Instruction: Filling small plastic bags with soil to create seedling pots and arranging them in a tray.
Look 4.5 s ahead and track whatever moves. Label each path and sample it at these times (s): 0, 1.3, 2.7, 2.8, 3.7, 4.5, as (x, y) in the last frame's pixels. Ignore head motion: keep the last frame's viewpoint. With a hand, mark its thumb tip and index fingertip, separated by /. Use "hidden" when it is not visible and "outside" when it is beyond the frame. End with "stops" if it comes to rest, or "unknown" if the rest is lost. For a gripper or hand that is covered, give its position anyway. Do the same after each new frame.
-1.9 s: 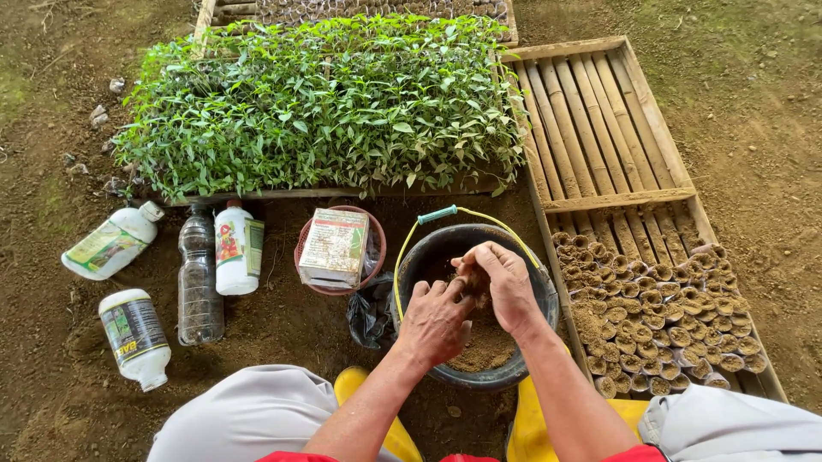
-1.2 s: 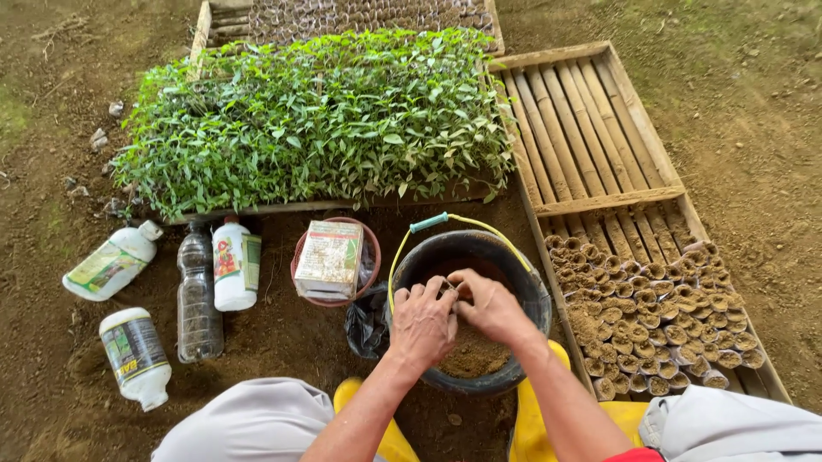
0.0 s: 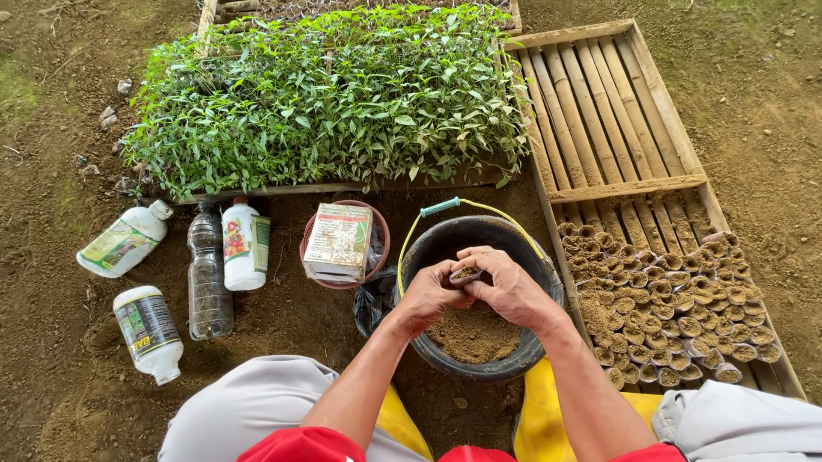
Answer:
small clear plastic seedling bag: (465, 275) (462, 276) (461, 278) (462, 279) (461, 281) (474, 289)
left hand: (475, 296)/(471, 276) (476, 292)/(475, 270) (475, 295)/(476, 269) (477, 294)/(477, 271) (475, 300)/(474, 273) (483, 309)/(485, 285)
right hand: (463, 288)/(458, 274) (493, 275)/(471, 276) (500, 276)/(467, 282) (499, 264)/(464, 275) (496, 266)/(491, 284) (499, 217)/(498, 258)

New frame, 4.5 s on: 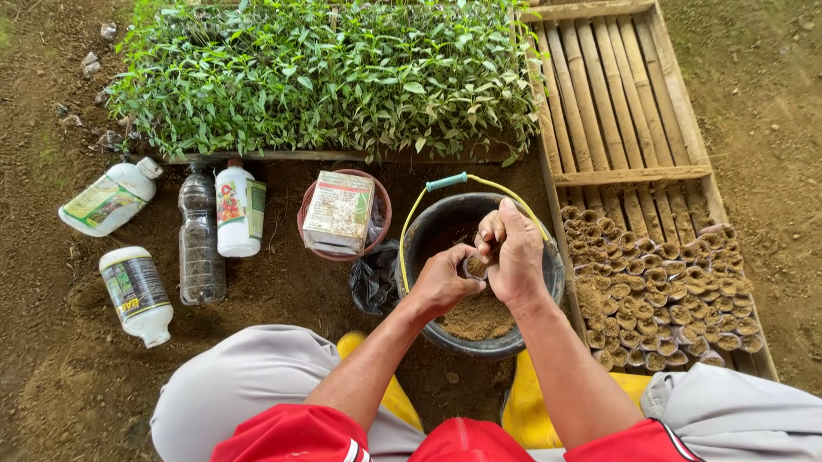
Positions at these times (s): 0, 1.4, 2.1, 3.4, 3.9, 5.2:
small clear plastic seedling bag: (474, 267) (462, 256) (466, 258) (467, 253) (470, 251) (656, 216)
left hand: (482, 287)/(485, 264) (478, 275)/(478, 251) (479, 278)/(479, 255) (476, 274)/(470, 227) (478, 271)/(457, 205) (484, 299)/(480, 261)
right hand: (508, 195)/(504, 237) (499, 248)/(465, 253) (487, 256)/(468, 249) (484, 254)/(474, 237) (485, 250)/(472, 244) (669, 217)/(654, 217)

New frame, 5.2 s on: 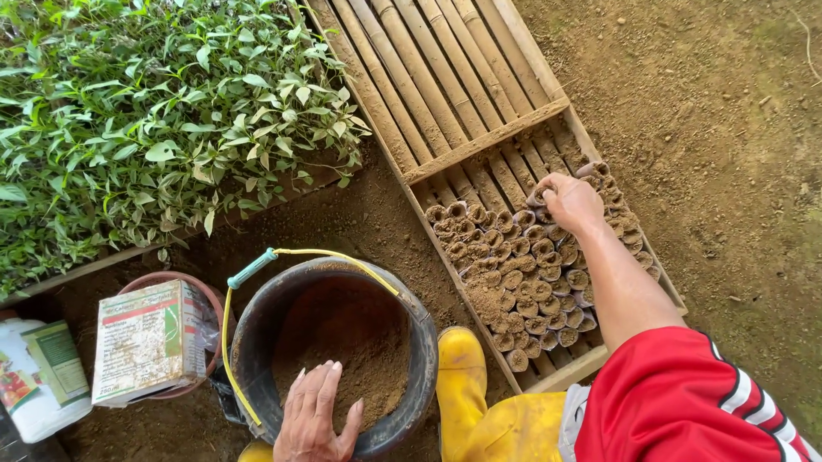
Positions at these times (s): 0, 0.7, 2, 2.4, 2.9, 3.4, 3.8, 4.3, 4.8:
small clear plastic seedling bag: hidden hidden hidden hidden hidden (162, 359) (251, 405) (249, 419) (243, 423)
small printed cardboard box: (148, 341) (148, 341) (148, 341) (148, 341) (157, 341) (133, 364) (138, 343) stops
left hand: (360, 406)/(336, 366) (355, 398)/(339, 367) (230, 402)/(238, 402) (227, 383)/(239, 390) (222, 379)/(206, 346) (161, 383)/(168, 356) (209, 430)/(235, 404) (229, 458)/(218, 430) (251, 454)/(245, 425)
right hand: (555, 194)/(540, 195) (535, 192)/(533, 177) (333, 376)/(338, 362) (337, 367)/(337, 359) (328, 365)/(322, 361) (316, 370)/(318, 372) (280, 408)/(248, 353) (253, 432)/(251, 430) (253, 420)/(260, 432)

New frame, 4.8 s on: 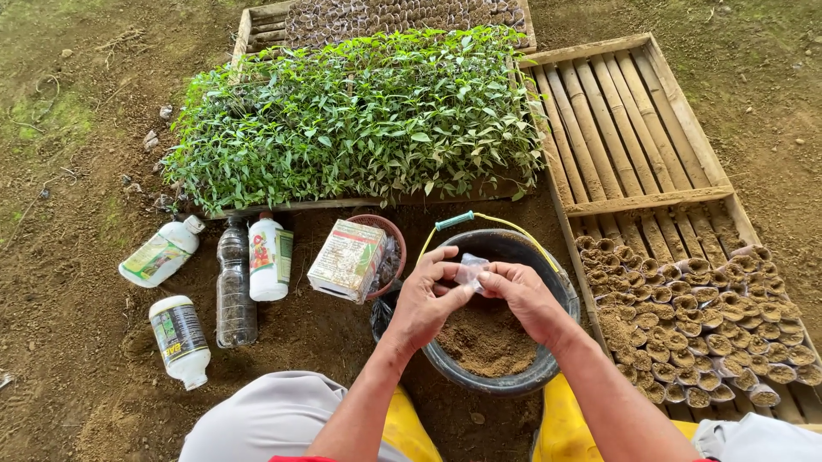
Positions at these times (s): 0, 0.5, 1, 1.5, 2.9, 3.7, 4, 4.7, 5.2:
small clear plastic seedling bag: (471, 272) (458, 267) (465, 272) (468, 272) (467, 314) (468, 306) (465, 297) stops
left hand: (473, 290)/(470, 275) (455, 275)/(454, 278) (455, 281)/(460, 276) (466, 285)/(466, 269) (465, 337)/(468, 330) (461, 325)/(466, 313) (459, 325)/(453, 289) (486, 321)/(480, 294) (481, 317)/(477, 291)
right hand: (478, 273)/(478, 284) (481, 289)/(477, 256) (473, 279)/(471, 279) (479, 277)/(474, 273) (487, 251)/(470, 272) (465, 324)/(452, 302) (457, 312)/(458, 297) (455, 317)/(455, 294) (494, 299)/(456, 298)

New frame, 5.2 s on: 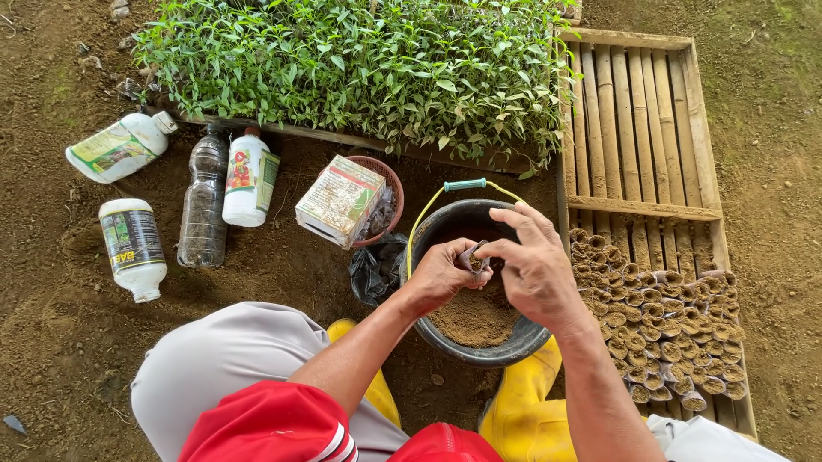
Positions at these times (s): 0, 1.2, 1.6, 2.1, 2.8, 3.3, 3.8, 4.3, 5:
small clear plastic seedling bag: (475, 259) (472, 262) (472, 262) (475, 263) (467, 259) (473, 266) (484, 277) (488, 278) (475, 272)
left hand: (487, 278)/(487, 253) (485, 282)/(487, 257) (483, 282)/(486, 261) (484, 283)/(486, 262) (478, 278)/(479, 256) (487, 285)/(486, 263) (494, 298)/(494, 278) (495, 299)/(496, 276) (486, 292)/(487, 268)
right hand: (513, 263)/(478, 255) (510, 255)/(481, 261) (504, 261)/(473, 256) (509, 259)/(480, 259) (457, 317)/(455, 296) (531, 230)/(524, 257) (534, 210)/(525, 252) (533, 215)/(517, 245) (506, 280)/(479, 277)

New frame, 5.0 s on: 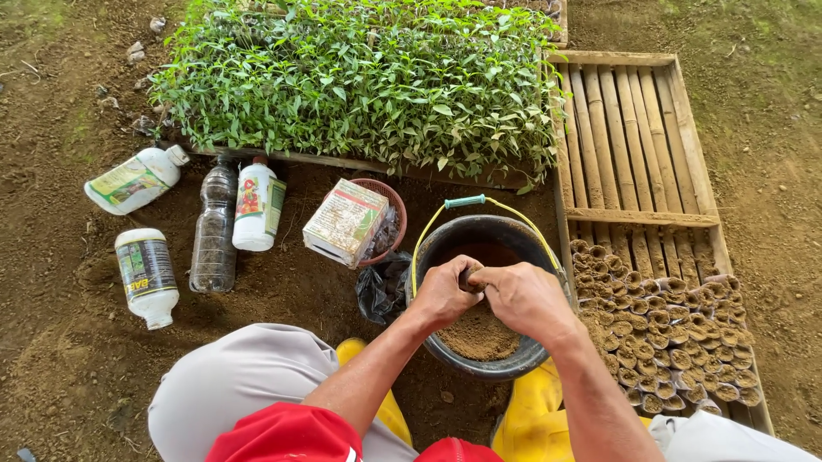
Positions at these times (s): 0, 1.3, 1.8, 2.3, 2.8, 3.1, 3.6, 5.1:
small clear plastic seedling bag: (471, 280) (470, 277) (466, 270) (497, 266) (664, 242) (646, 247) (635, 257) hidden
left hand: (483, 299)/(484, 276) (477, 299)/(476, 270) (466, 290)/(465, 231) (474, 298)/(471, 240) (476, 312)/(474, 274) (477, 314)/(477, 276) (476, 310)/(476, 276) (476, 304)/(474, 294)
right hand: (500, 285)/(474, 284) (494, 267)/(476, 263) (481, 274)/(471, 267) (510, 271)/(491, 260) (662, 241)/(652, 231) (654, 249)/(641, 241) (638, 252)/(628, 250) (605, 198)/(597, 196)

